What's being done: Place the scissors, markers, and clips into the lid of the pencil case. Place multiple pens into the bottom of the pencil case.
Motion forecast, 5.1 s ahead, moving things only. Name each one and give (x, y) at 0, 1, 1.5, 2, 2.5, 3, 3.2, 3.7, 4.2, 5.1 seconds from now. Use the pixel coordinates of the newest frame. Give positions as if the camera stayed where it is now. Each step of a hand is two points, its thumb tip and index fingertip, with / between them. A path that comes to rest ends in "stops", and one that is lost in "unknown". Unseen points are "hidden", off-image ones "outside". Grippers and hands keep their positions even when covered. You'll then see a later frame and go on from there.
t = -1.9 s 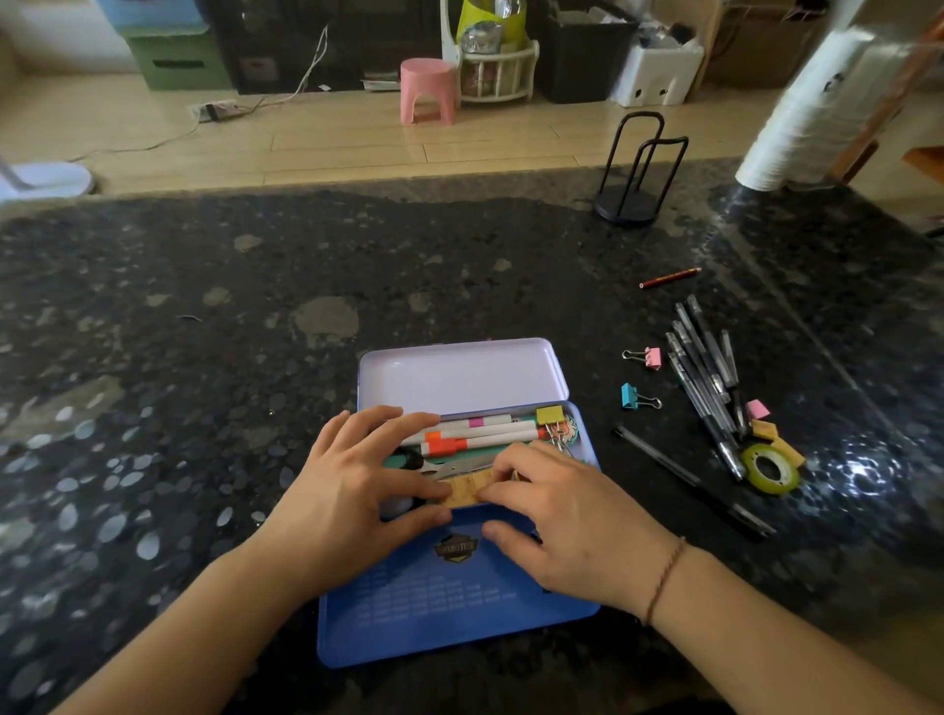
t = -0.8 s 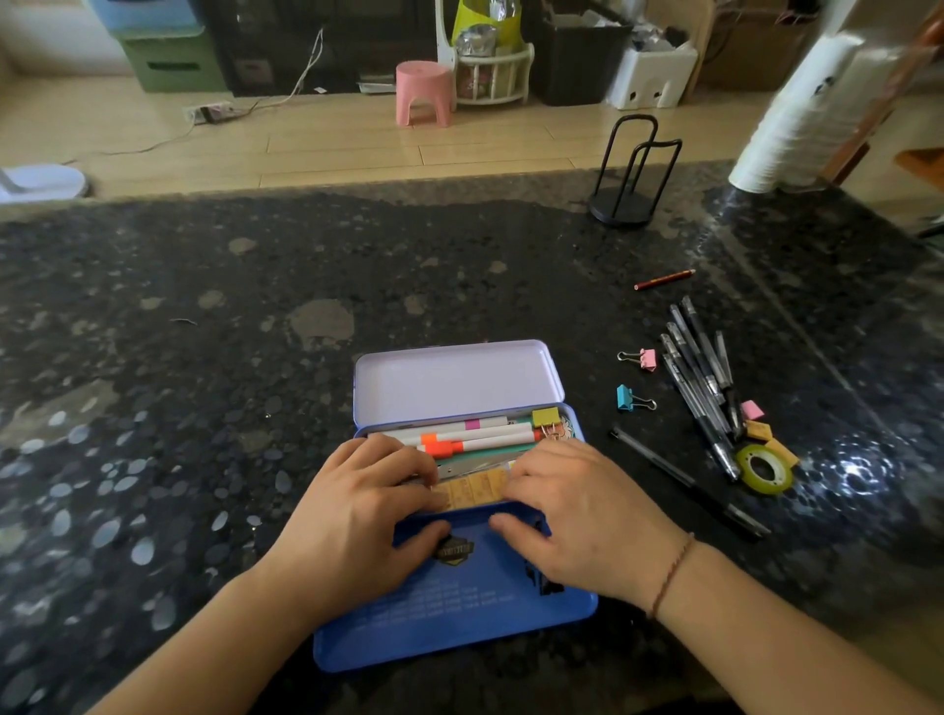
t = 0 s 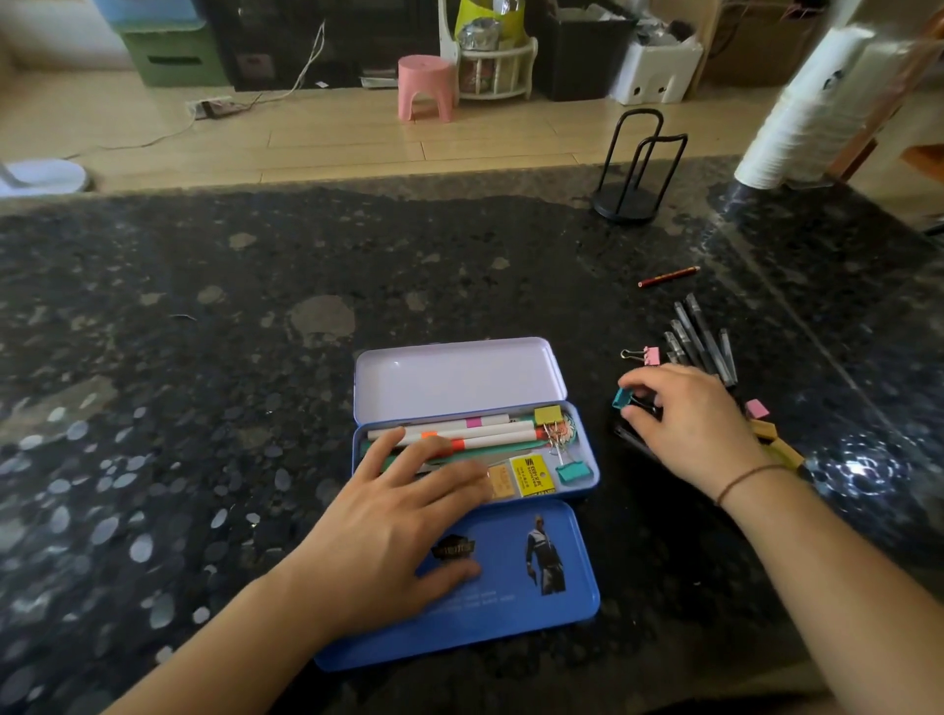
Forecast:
blue pencil case with hinged lid: (465, 417) (465, 417) (465, 417) (465, 417) (465, 417) (465, 417) (465, 417) (470, 420) (405, 394) (357, 385)
blue metal pencil case tray: (460, 584) (460, 584) (460, 584) (460, 584) (460, 584) (460, 584) (460, 584) (460, 584) (460, 584) (468, 566)
teal binder clip: (624, 398) (427, 391) stops
pink binder clip: (651, 355) hidden hidden (543, 468) (525, 483) (521, 482) (523, 482) (417, 419) stops
black gel pen: (634, 441) (634, 441) (634, 441) (634, 441) (634, 441) (634, 441) (634, 441) (643, 443) (651, 445) (448, 533)
left hand: (485, 563)/(492, 490) (486, 556)/(490, 487) (484, 556)/(488, 488) (486, 557)/(489, 489) (484, 557)/(488, 489) (483, 558)/(487, 490) (484, 552)/(486, 486) (450, 523)/(435, 413) (376, 484)/(363, 373) (455, 638)/(439, 445)
right hand: (625, 408)/(619, 379) (583, 369)/(579, 345) (639, 379)/(622, 365) (539, 449)/(530, 432) (516, 468)/(528, 461) (515, 464)/(527, 464) (517, 463)/(530, 465) (540, 450)/(545, 441) (628, 491)/(668, 491) (487, 546)/(482, 525)

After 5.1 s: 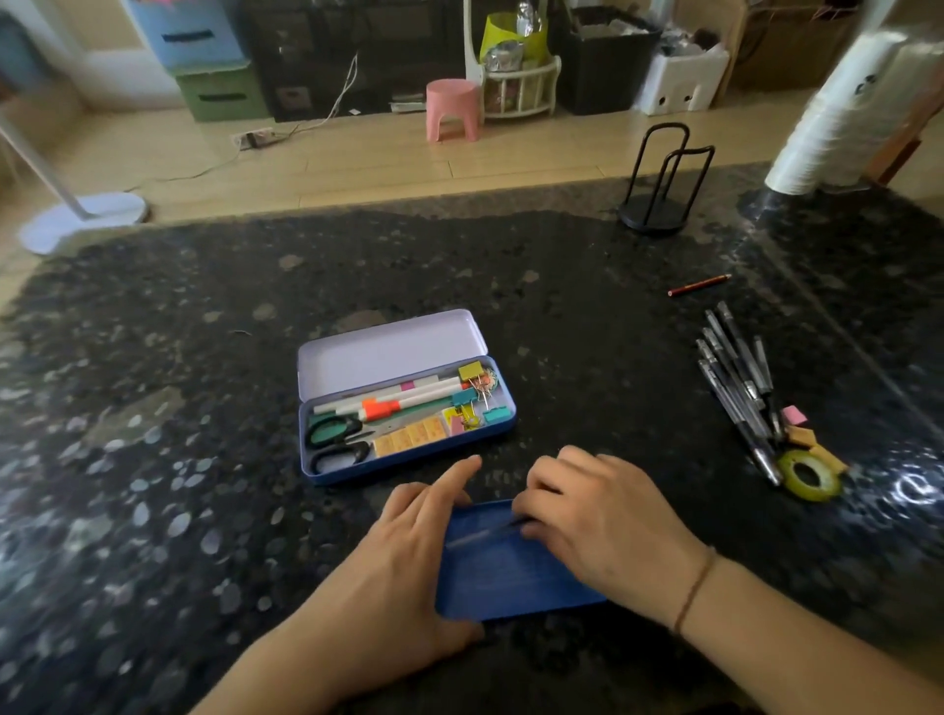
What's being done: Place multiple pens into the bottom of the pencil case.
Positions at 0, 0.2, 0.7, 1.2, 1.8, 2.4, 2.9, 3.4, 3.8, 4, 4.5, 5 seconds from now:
blue metal pencil case tray: (509, 562) (529, 552) (567, 539) (563, 545) (562, 534) (547, 530) (556, 522) (555, 522) (541, 526) (556, 522) (566, 511) (574, 490)
black gel pen: (490, 531) (518, 499) (573, 491) (567, 507) (561, 483) stops
black gel pen: (740, 423) (740, 423) (710, 410) (678, 397) (558, 499) stops
black gel pen: hidden hidden hidden (718, 365) (725, 378) (531, 523) (661, 476) stops
black gel pen: hidden hidden hidden hidden (745, 375) (745, 375) (726, 364) (724, 377) (533, 542) (670, 501) stops
black gel pen: hidden hidden hidden (740, 349) (740, 349) (740, 349) (740, 349) (740, 349) (740, 349) (740, 349) (700, 359) (685, 490)
left hand: (499, 630)/(481, 447) (519, 624)/(501, 453) (527, 619)/(526, 493) (494, 522)/(497, 500) (545, 626)/(522, 465) (548, 610)/(494, 428) (533, 595)/(501, 438) (533, 596)/(500, 440) (531, 601)/(484, 430) (532, 597)/(495, 437) (539, 579)/(508, 438) (549, 555)/(523, 431)
right hand: (526, 545)/(520, 525) (512, 515)/(531, 492) (625, 423)/(663, 431) (682, 422)/(696, 423) (714, 411)/(743, 415) (566, 523)/(575, 507) (727, 406)/(735, 415) (740, 405)/(753, 410) (563, 529)/(570, 507) (670, 401)/(685, 387) (735, 386)/(739, 391) (696, 407)/(707, 395)

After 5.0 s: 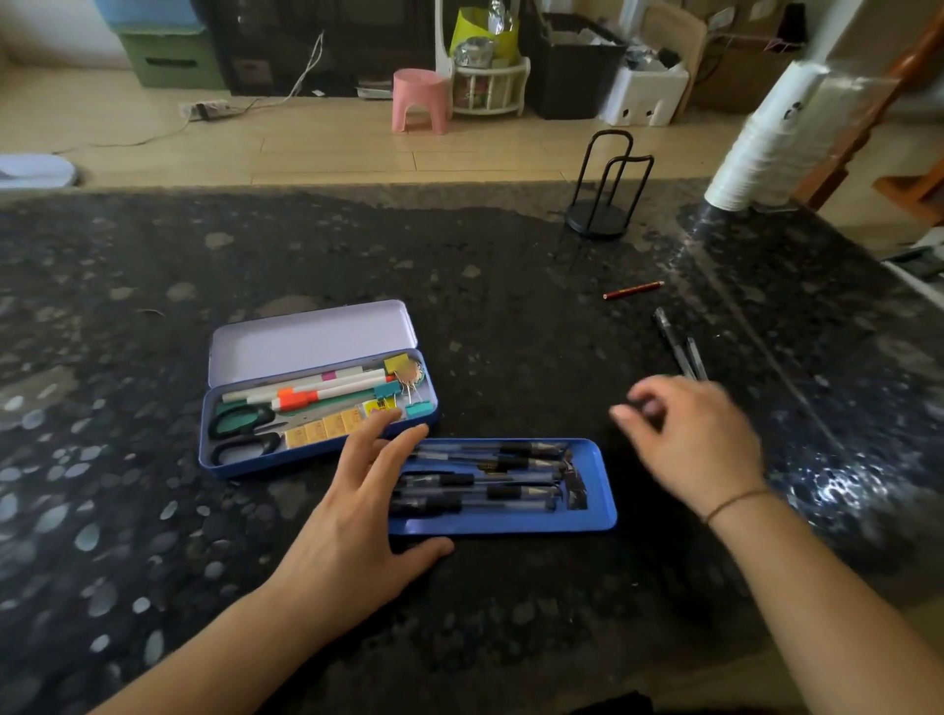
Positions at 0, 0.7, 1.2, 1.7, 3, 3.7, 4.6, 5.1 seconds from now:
blue metal pencil case tray: (490, 486) (556, 491) (590, 478) stops
black gel pen: (676, 346) (580, 449) (595, 457) (595, 457) (568, 445) (569, 444) (596, 419) (561, 361)
black gel pen: (696, 360) (696, 360) (678, 348) (636, 431) (616, 467) stops
left hand: (454, 552)/(435, 425) (489, 535)/(469, 424) (548, 537)/(499, 401) (554, 541)/(495, 385) (499, 461)/(514, 446) (513, 470)/(516, 457) (568, 447)/(576, 402) (600, 398)/(602, 381)
right hand: (612, 407)/(624, 395) (596, 465)/(599, 452) (671, 393)/(668, 385) (651, 455)/(659, 439) (613, 432)/(619, 435) (618, 448)/(617, 446) (655, 400)/(650, 380) (566, 449)/(559, 398)

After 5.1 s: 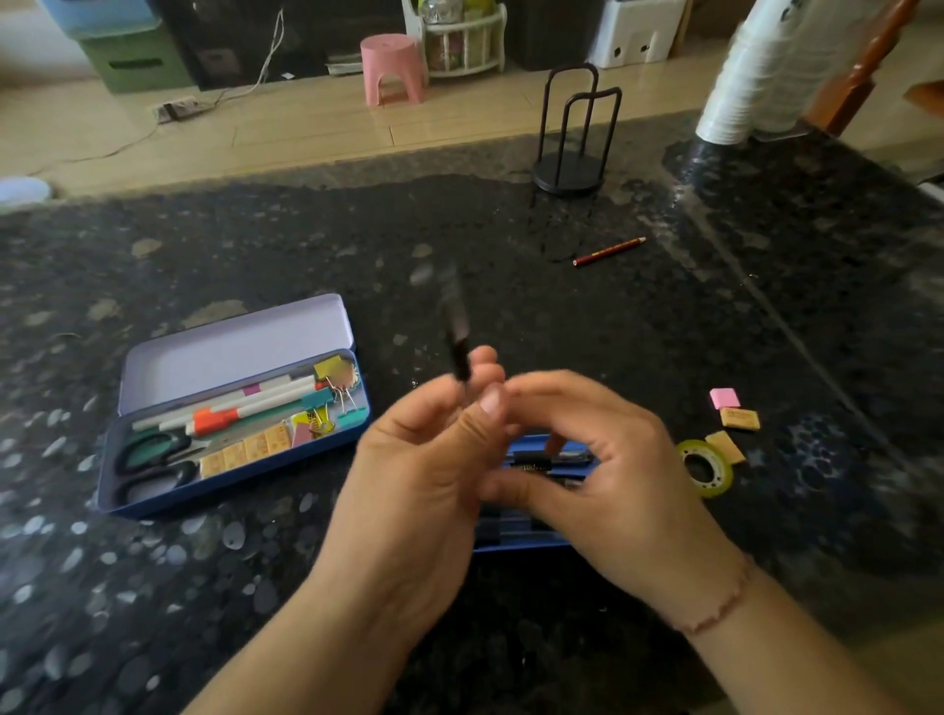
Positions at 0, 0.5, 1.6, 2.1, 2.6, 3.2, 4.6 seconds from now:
black gel pen: (465, 361) (590, 383) (514, 447) stops
left hand: (506, 408)/(518, 382) (454, 455)/(467, 432) (459, 449)/(465, 439) (465, 458)/(461, 456) (470, 463)/(462, 458) (469, 470)/(458, 456) (425, 469)/(432, 463)
right hand: (476, 473)/(470, 406) (645, 395)/(629, 377) (547, 450)/(564, 449) (577, 466)/(581, 461) (572, 450)/(585, 462) (562, 483)/(559, 478) (552, 481)/(546, 482)

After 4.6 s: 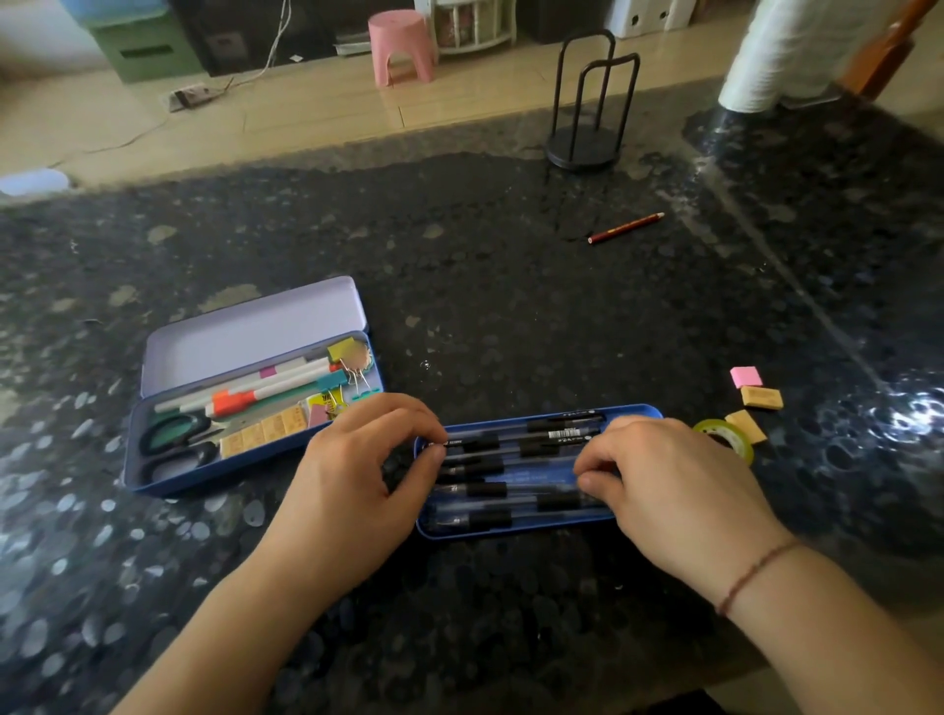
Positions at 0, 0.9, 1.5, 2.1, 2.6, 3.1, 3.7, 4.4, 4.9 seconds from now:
black gel pen: (513, 464) (514, 467) (594, 495) (527, 477) stops
black gel pen: (516, 517) (516, 517) (516, 517) (516, 517) (516, 517) (516, 517) (516, 517) (516, 517) (498, 512)
black gel pen: (534, 501) (534, 501) (534, 501) (534, 501) (530, 499) (539, 482) (446, 444) (501, 492) (511, 494)
black gel pen: (513, 488) (507, 469) stops
left hand: (439, 448)/(446, 443) (456, 485)/(459, 472) (532, 453)/(528, 433) (455, 461)/(467, 437) (466, 485)/(472, 473) (505, 481)/(502, 453) (531, 472)/(525, 436) (470, 497)/(478, 477) (412, 453)/(434, 450)
right hand: (567, 460)/(560, 462) (572, 437)/(572, 444) (517, 479)/(491, 456) (570, 468)/(561, 457) (586, 480)/(599, 485) (607, 465)/(602, 465) (516, 468)/(513, 447) (537, 485)/(539, 478) (510, 492)/(502, 484)

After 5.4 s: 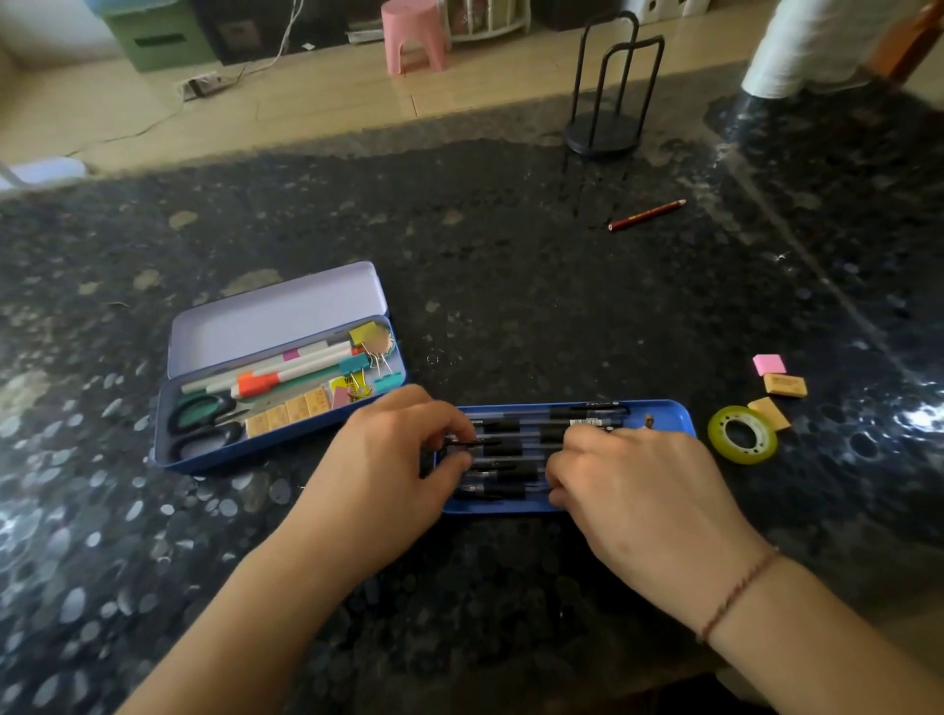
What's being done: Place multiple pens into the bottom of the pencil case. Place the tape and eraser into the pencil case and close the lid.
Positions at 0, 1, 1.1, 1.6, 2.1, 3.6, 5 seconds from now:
blue metal pencil case tray: (558, 458) (558, 458) (558, 458) (558, 458) (558, 458) (560, 460) (590, 457)
black gel pen: (522, 492) (688, 373) (682, 369) (561, 471) (559, 482) (537, 487) (537, 487)
short red pencil: (646, 215) (646, 215) (646, 215) (646, 215) (646, 215) (508, 504) (543, 506)
left hand: (474, 457)/(482, 438) (531, 423)/(525, 418) (632, 498)/(609, 442) (506, 487)/(516, 446) (514, 496)/(515, 473) (496, 528)/(487, 366) (545, 523)/(538, 393)
right hand: (538, 488)/(530, 471) (689, 430)/(668, 385) (641, 430)/(643, 399) (636, 484)/(621, 469) (587, 492)/(609, 484) (554, 506)/(539, 487) (757, 407)/(753, 362)

